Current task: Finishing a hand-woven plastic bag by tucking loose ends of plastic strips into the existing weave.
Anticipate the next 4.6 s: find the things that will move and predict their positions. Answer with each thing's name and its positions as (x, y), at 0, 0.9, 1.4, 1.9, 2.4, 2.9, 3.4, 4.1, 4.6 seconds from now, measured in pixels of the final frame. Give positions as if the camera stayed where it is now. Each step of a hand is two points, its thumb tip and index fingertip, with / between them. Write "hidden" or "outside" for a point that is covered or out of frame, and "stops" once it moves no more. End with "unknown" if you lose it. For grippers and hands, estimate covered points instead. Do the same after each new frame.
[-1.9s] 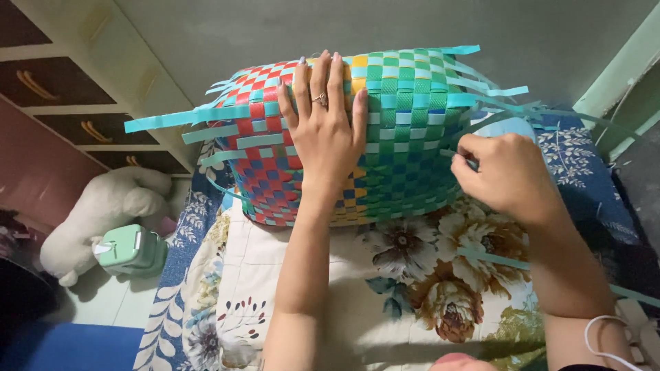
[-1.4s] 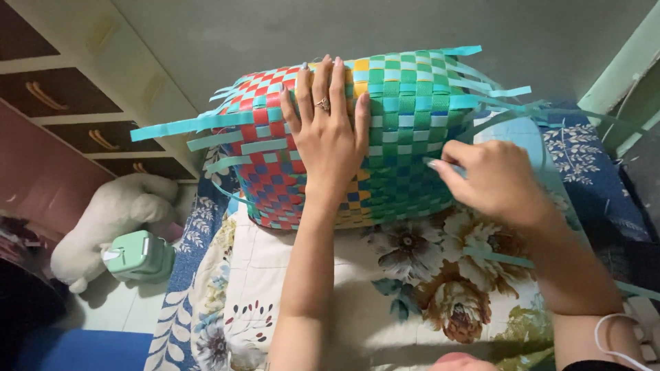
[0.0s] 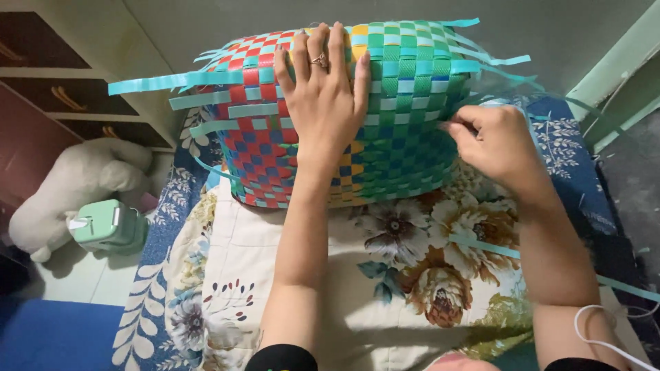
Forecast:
light blue plastic strip: (443, 126) (471, 120) (465, 126) (462, 128) (451, 128) (452, 127) (452, 131) (441, 126) (440, 131)
left hand: (366, 56)/(335, 25) (366, 64)/(334, 24) (369, 68)/(330, 27) (380, 75)/(337, 23) (374, 69)/(332, 23) (371, 63)/(331, 24) stops
right hand: (448, 127)/(452, 128) (455, 124)/(464, 123) (444, 130)/(454, 130) (449, 131)/(456, 128) (441, 131)/(451, 129) (440, 126)/(444, 125) (454, 131)/(456, 121) (450, 127)/(446, 125) (439, 137)/(450, 130)

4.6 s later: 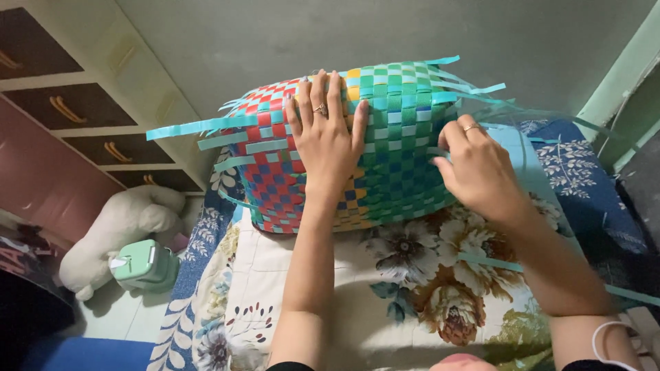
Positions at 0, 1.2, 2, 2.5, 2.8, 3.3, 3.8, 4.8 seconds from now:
light blue plastic strip: (438, 153) (439, 168) (438, 160) (430, 158) (431, 158) (427, 152) (432, 153) (405, 158)
left hand: (367, 103)/(337, 73) (358, 96)/(336, 81) (354, 96)/(334, 73) (352, 92)/(329, 70) (352, 94)/(330, 69) (348, 94)/(326, 70) (352, 97)/(330, 70) (351, 101)/(329, 73)
right hand: (438, 158)/(448, 152) (439, 178)/(450, 176) (441, 163)/(451, 164) (437, 156)/(440, 152) (438, 154)/(443, 151) (436, 151)/(437, 152) (437, 152)/(439, 150) (423, 167)/(423, 160)

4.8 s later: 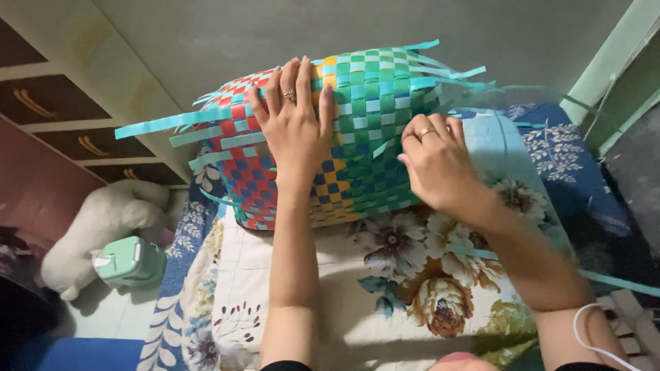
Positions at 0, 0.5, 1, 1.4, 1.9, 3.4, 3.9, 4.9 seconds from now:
light blue plastic strip: (388, 146) (384, 145) (379, 148) (374, 161) (374, 154) (388, 169) (376, 171) (362, 193)
left hand: (329, 89)/(304, 60) (328, 87)/(303, 60) (329, 90)/(304, 61) (328, 89)/(304, 61) (329, 90)/(304, 61) (337, 92)/(308, 63) (344, 106)/(312, 66) (344, 117)/(310, 78)
right hand: (406, 155)/(406, 148) (414, 136)/(412, 139) (391, 158)/(368, 142) (389, 149)/(388, 146) (385, 183)/(381, 174) (396, 163)/(391, 160) (386, 167)/(383, 153) (386, 183)/(372, 183)

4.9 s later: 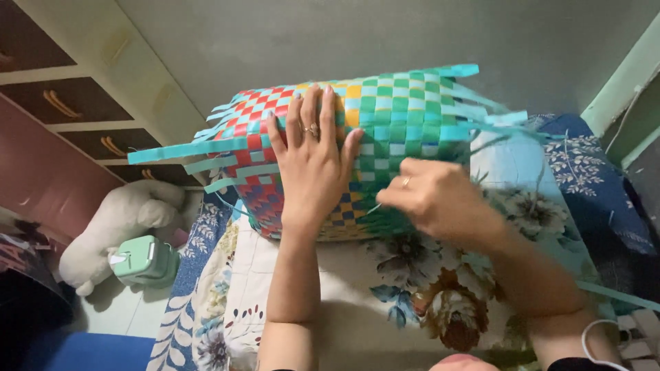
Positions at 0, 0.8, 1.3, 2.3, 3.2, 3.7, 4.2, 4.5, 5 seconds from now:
light blue plastic strip: (375, 208) (375, 184) (401, 178) (380, 193) (389, 190) (411, 179) (417, 168) (424, 201) (422, 155)
left hand: (359, 130)/(326, 89) (361, 112)/(332, 70) (362, 111)/(329, 72) (362, 113)/(329, 73) (363, 115)/(330, 75) (363, 125)/(329, 82) (349, 105)/(316, 71) (345, 102)/(307, 74) (344, 104)/(309, 75)
right hand: (401, 199)/(386, 198) (391, 181)/(398, 184) (415, 179)/(418, 178) (404, 192)/(398, 185) (411, 190)/(408, 185) (425, 181)/(430, 179) (430, 170)/(434, 166) (437, 196)/(437, 190) (437, 160)/(439, 160)

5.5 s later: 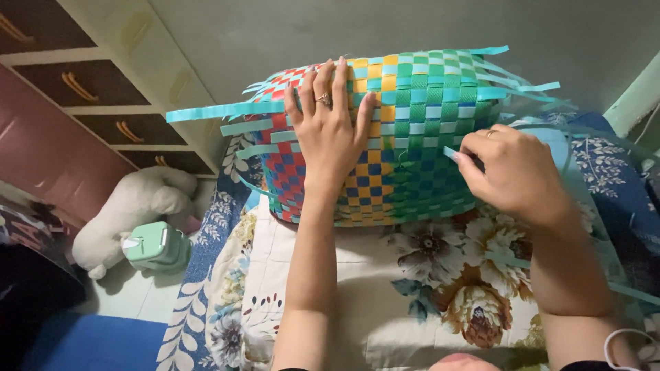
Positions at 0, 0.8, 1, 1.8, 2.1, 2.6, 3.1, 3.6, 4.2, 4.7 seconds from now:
light blue plastic strip: (452, 154) (426, 153) (440, 158) hidden hidden (362, 215) (380, 180) (423, 161) (411, 158) (416, 166)
left hand: (373, 93)/(339, 62) (368, 92)/(335, 61) (369, 92)/(335, 61) (367, 93)/(335, 64) (366, 92)/(333, 63) (366, 92)/(336, 62) (367, 99)/(338, 65) (362, 101)/(336, 68) (359, 91)/(337, 68) (360, 98)/(335, 73)
right hand: (463, 155)/(467, 155) (430, 153)/(440, 152) (443, 166)/(448, 154) (401, 170)/(393, 158) (406, 161)/(409, 165) (358, 211)/(357, 200) (404, 189)/(405, 187) (431, 169)/(438, 176) (417, 162)/(430, 170) (420, 168)/(425, 161)

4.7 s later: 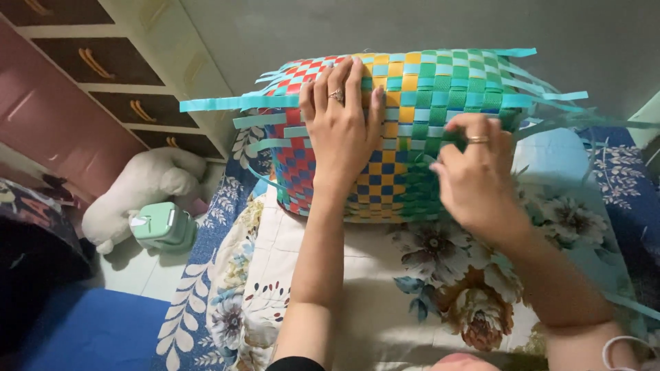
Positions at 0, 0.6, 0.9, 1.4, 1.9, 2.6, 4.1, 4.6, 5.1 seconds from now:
light blue plastic strip: (431, 160) (400, 154) (402, 161) (364, 188) (412, 159) (389, 167) (381, 165) (356, 164) (349, 167)
left hand: (380, 87)/(357, 60) (388, 94)/(361, 64) (391, 99)/(364, 62) (390, 100)/(362, 59) (392, 109)/(365, 63) (391, 112)/(373, 67) (367, 173)/(362, 162) (331, 170)/(323, 163) (312, 178)/(302, 169)
right hand: (435, 162)/(441, 155) (428, 151)/(431, 142) (411, 164)/(405, 156) (390, 181)/(387, 175) (426, 167)/(432, 166) (395, 165)/(406, 168) (481, 103)/(515, 80) (474, 116)/(513, 93) (475, 115)/(514, 97)

